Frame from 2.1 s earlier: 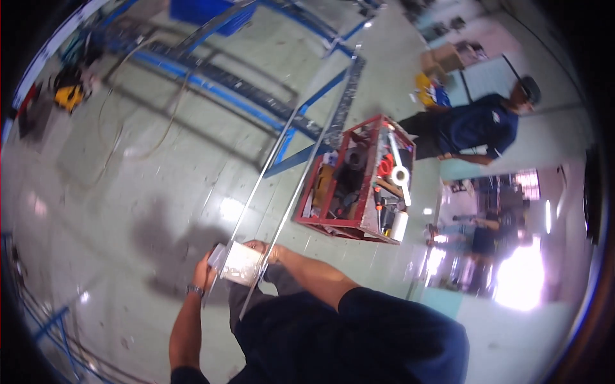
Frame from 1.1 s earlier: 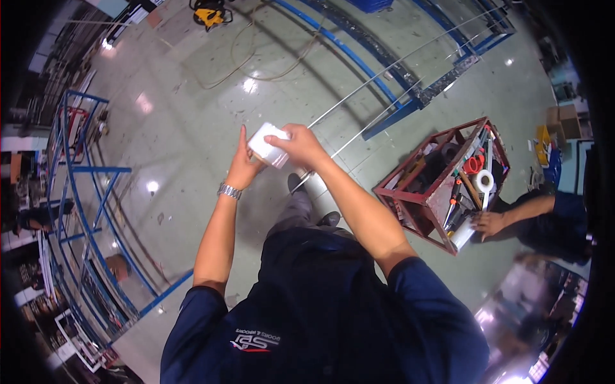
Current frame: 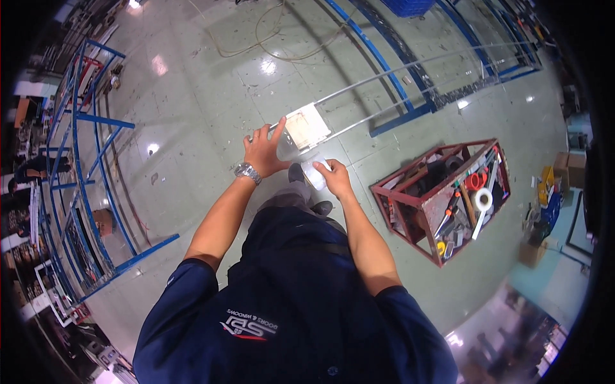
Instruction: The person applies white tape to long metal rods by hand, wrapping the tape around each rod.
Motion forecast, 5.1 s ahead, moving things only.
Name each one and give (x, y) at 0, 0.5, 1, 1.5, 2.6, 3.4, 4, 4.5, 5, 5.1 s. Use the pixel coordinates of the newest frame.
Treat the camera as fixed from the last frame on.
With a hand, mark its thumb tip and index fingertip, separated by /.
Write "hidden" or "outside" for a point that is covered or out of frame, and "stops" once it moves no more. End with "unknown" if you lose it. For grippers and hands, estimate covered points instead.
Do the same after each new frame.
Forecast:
white roll of wrapping tape: (315, 173) (315, 143) (308, 140) (289, 104) (285, 100) (311, 148) (298, 140) (268, 89) (283, 122) (293, 129)
left hand: (287, 166)/(282, 119) (276, 120)/(281, 111) (292, 138)/(304, 128) (276, 107)/(280, 107) (279, 135)/(277, 103) (274, 123)/(283, 114) (282, 134)/(298, 121) (251, 99)/(256, 95) (275, 131)/(276, 102) (283, 149)/(279, 106)
right hand: (315, 164)/(321, 168) (321, 153)/(322, 149) (322, 143)/(318, 144) (345, 115)/(334, 122) (290, 89)/(294, 99) (310, 145)/(310, 149) (311, 137)/(305, 137) (349, 129)/(349, 130) (284, 106)/(295, 109) (287, 113)/(298, 116)

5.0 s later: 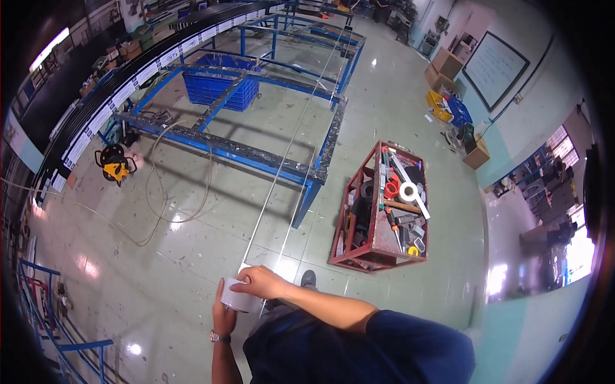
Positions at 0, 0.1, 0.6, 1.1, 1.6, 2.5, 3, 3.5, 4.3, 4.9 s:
white roll of wrapping tape: (240, 296) (250, 295) (270, 309) (278, 290) (253, 282) (234, 275) (227, 268) (220, 259) (233, 255) (269, 274)
left hand: (240, 304)/(222, 283) (255, 311)/(227, 285) (254, 311)/(230, 295) (263, 308)/(227, 286) (237, 287)/(235, 272) (227, 273)/(224, 267) (219, 270)/(222, 267) (209, 261)/(209, 256) (223, 264)/(227, 260) (268, 292)/(237, 265)
right hand: (233, 289)/(240, 283) (239, 291)/(245, 284) (257, 308)/(262, 297) (276, 288)/(273, 278) (259, 283)/(251, 272) (267, 261)/(264, 262) (262, 268)/(263, 265) (261, 262)/(261, 261) (243, 242)/(251, 244) (260, 260)/(263, 253)

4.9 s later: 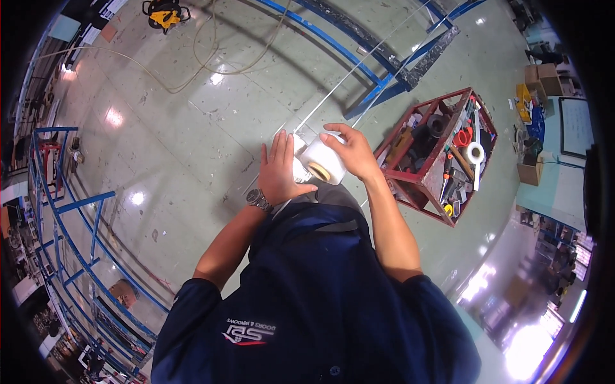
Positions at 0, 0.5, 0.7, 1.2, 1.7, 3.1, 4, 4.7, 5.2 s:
white roll of wrapping tape: (324, 159) (322, 172) (314, 160) (296, 148) (272, 119) (256, 111) (292, 122) (317, 179) (295, 156)
left hand: (309, 179)/(288, 134) (298, 175)/(279, 129) (291, 151)/(285, 131) (286, 145)/(293, 139) (269, 136)/(266, 127) (245, 121)/(253, 122) (283, 146)/(273, 128) (292, 172)/(275, 131) (272, 157)/(279, 143)
right hand: (322, 139)/(326, 131) (324, 165)/(324, 155) (320, 159)/(316, 147) (311, 145)/(304, 132) (333, 131)/(324, 137) (281, 94)/(287, 97) (294, 106)/(294, 117) (315, 171)/(317, 176) (304, 158)/(299, 160)

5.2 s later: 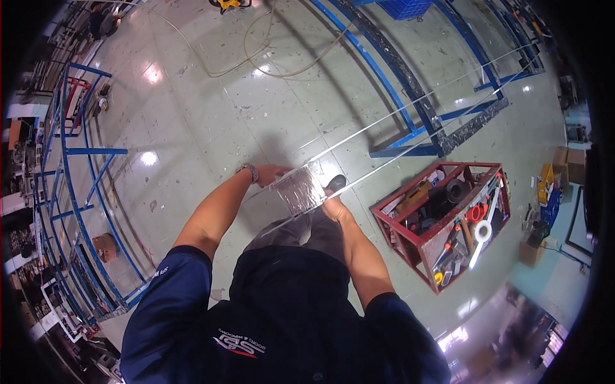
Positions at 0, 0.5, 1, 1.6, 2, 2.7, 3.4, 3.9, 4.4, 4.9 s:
white roll of wrapping tape: (304, 190) (281, 186) (256, 141) (290, 208) (307, 232) (313, 227) (378, 285) (377, 321) (375, 345) hidden
left hand: (282, 186)/(292, 173) (275, 196)/(283, 176) (245, 149)/(249, 142) (276, 215)/(272, 181) (285, 230)/(265, 196) (306, 222)/(292, 184) (299, 207)/(308, 174) (365, 244)/(364, 238) (429, 270)/(421, 269) (424, 261)/(423, 262)
right hand: (312, 194)/(307, 193) (305, 197)/(301, 195) (331, 209)/(330, 204) (290, 196)/(298, 199) (305, 218)/(320, 224) (312, 218)/(318, 217) (376, 278)/(387, 281) (318, 344)/(331, 340) (383, 344)/(376, 347) (437, 338)/(429, 344)

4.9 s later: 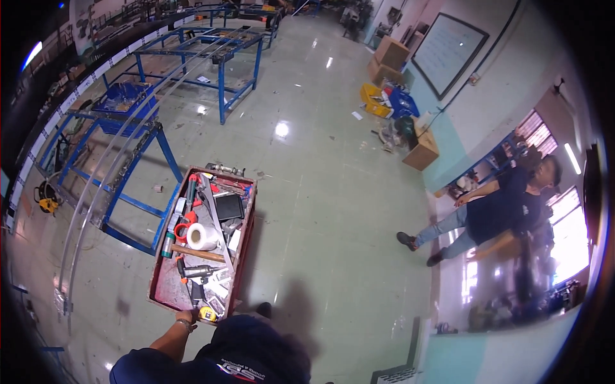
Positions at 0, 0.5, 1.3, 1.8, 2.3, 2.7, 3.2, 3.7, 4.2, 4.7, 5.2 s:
white roll of wrapping tape: hidden hidden hidden hidden hidden hidden (269, 58) (282, 68) (282, 64) hidden hidden
pair of long metal rods: (113, 154) (113, 154) (113, 154) (113, 154) (113, 154) (168, 96) (183, 97) (203, 64) (205, 61) (201, 70) (182, 88)
left hand: (191, 309)/(195, 310) (214, 221)/(212, 226) (267, 70)/(264, 69) (242, 57)/(240, 61) (189, 72)/(189, 86) (183, 73)/(177, 81) (187, 78)/(185, 81) (215, 47)/(206, 41) (219, 45)/(214, 38) (219, 47)/(214, 40) (198, 64)/(189, 60)
right hand: (322, 362)/(331, 371) (362, 278)/(373, 287) (333, 146)/(342, 155) (321, 91)/(328, 96) (272, 59)/(277, 62) (236, 56)/(239, 58) (266, 54)/(272, 57) (278, 64)/(286, 68) (279, 62)/(283, 65) (267, 56)/(272, 59) (254, 54)/(258, 57)

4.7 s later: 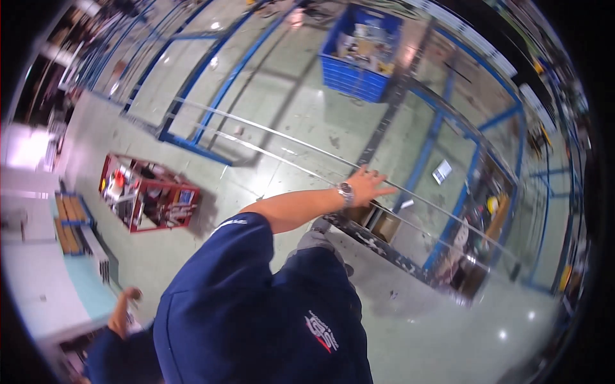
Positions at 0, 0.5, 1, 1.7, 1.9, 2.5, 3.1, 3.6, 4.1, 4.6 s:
white roll of wrapping tape: hidden hidden hidden (270, 317) (283, 279) (258, 192) (256, 165) (243, 156) (239, 162) (247, 163)
pair of long metal rods: (332, 169) (262, 143) (264, 145) (256, 136) (228, 129) (219, 127) (253, 146) (277, 152) stops
left hand: (367, 208)/(394, 188) (276, 163)/(285, 138) (272, 157)/(273, 149) (260, 154)/(269, 137) (260, 156)/(269, 140) (252, 153)/(266, 130) (242, 142)/(254, 120) (236, 148)/(242, 147) (240, 130)/(241, 133) (248, 132)/(248, 137)
right hand: (361, 320)/(362, 324) (358, 295)/(359, 301) (338, 314)/(335, 317) (280, 316)/(277, 316) (284, 273)/(284, 277) (261, 184)/(272, 188) (256, 160)/(266, 166) (247, 159)/(260, 162) (239, 155)/(247, 167) (241, 158)/(253, 175)

